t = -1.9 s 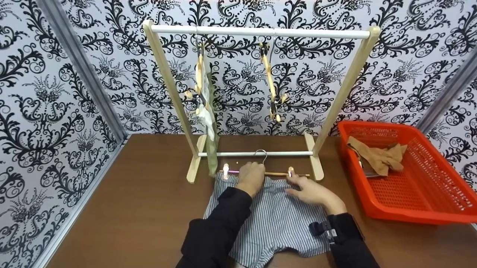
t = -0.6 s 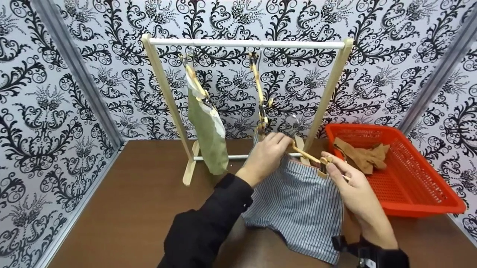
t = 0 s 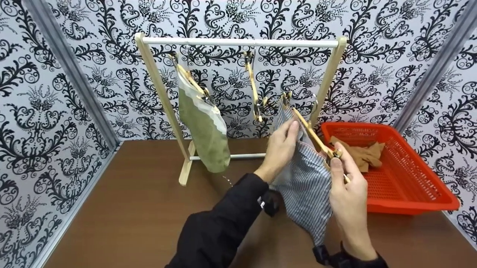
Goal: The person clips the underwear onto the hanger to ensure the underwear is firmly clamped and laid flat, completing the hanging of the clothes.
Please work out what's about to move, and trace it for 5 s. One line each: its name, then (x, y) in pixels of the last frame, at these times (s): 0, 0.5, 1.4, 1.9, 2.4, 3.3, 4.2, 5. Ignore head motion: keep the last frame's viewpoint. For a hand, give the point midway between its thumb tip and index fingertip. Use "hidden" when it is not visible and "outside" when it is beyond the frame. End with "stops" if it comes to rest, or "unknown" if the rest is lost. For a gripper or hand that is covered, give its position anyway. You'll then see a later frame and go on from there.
striped underwear: (306, 179) (310, 153) (312, 139) (311, 140) (309, 148) (305, 130) stops
wooden clip hanger: (312, 132) (318, 103) (323, 82) (322, 84) stops
left hand: (298, 120) (311, 92) (320, 76) (317, 81) (315, 82) (355, 149) (339, 167) (356, 165)
right hand: (336, 151) (341, 125) (345, 97) (340, 100) (342, 101) (354, 115) unknown

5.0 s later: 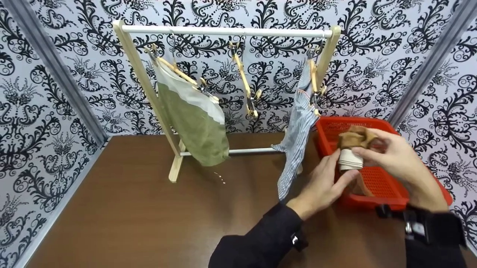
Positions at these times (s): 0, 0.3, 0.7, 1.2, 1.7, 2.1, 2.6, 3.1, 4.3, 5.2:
brown underwear with white waistband: (355, 149) (362, 152) (352, 160) (337, 166) (293, 167) (265, 160) (241, 180) (241, 176) (255, 186) (259, 188)
left hand: (350, 161) (351, 167) (342, 174) (329, 194) (290, 195) (248, 178) (239, 170) (241, 167) (242, 174) (223, 179)
right hand: (353, 146) (367, 150) (361, 154) (348, 160) (303, 159) (283, 150) (258, 168) (249, 173) (276, 164) (307, 160)

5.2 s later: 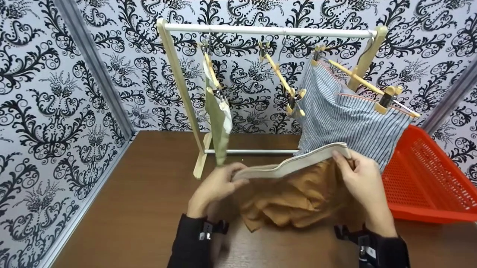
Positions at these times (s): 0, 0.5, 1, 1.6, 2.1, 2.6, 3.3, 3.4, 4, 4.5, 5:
brown underwear with white waistband: (291, 190) (286, 179) (282, 187) (273, 200) (271, 204) (273, 204) (268, 205) (268, 205) (269, 204) (268, 205) (276, 213)
left hand: (251, 178) (232, 151) (228, 152) (231, 165) (230, 165) (251, 179) (248, 205) (247, 206) (258, 209) (258, 213) (265, 167)
right hand: (341, 164) (338, 157) (333, 163) (315, 172) (310, 171) (301, 178) (294, 205) (293, 206) (286, 208) (286, 209) (290, 161)

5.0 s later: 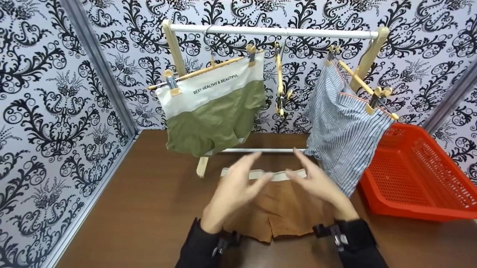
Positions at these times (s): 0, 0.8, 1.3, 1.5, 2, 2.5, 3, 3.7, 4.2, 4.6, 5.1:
wooden clip hanger: (279, 77) (279, 78) (280, 75) (281, 77) (278, 93) (277, 116) (287, 126) (278, 169) (277, 180) (273, 173) (265, 157)
left hand: (268, 165) (275, 103) (280, 106) (280, 109) (280, 144) (280, 171) (258, 157) (235, 142) (250, 154) (241, 148) (225, 143)
right hand: (292, 159) (279, 76) (279, 75) (278, 73) (274, 97) (274, 125) (285, 137) (282, 179) (285, 191) (290, 182) (309, 164)

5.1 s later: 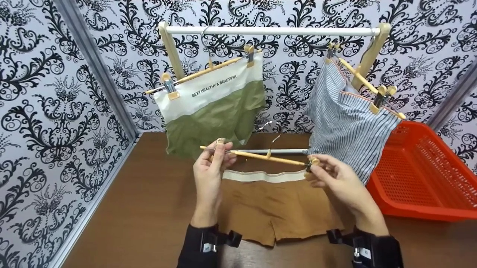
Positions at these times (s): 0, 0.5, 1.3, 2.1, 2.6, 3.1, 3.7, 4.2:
wooden clip hanger: (267, 158) (275, 156) (270, 151) (270, 154) (271, 161) (270, 169) stops
left hand: (225, 145) (231, 150) (225, 150) (226, 153) (232, 161) (235, 171) (238, 176) (240, 172)
right hand: (311, 165) (323, 156) (323, 156) (313, 166) (310, 171) (305, 179) (305, 178) (309, 173)

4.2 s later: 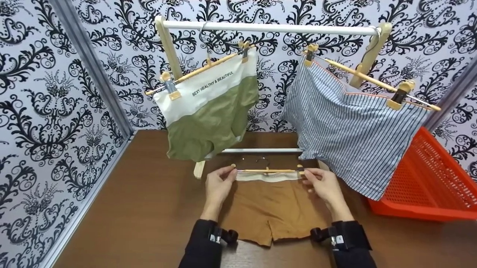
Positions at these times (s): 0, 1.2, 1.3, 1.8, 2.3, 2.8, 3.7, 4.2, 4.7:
brown underwear with white waistband: (269, 206) (269, 206) (269, 206) (269, 206) (269, 206) (269, 206) (259, 208) stops
left hand: (237, 171) (238, 173) (238, 173) (236, 172) (234, 184) (235, 181) (229, 175) (230, 178) (230, 173)
right hand: (307, 173) (305, 175) (305, 175) (295, 177) (292, 180) (291, 180) (243, 166) (237, 172) (234, 165)

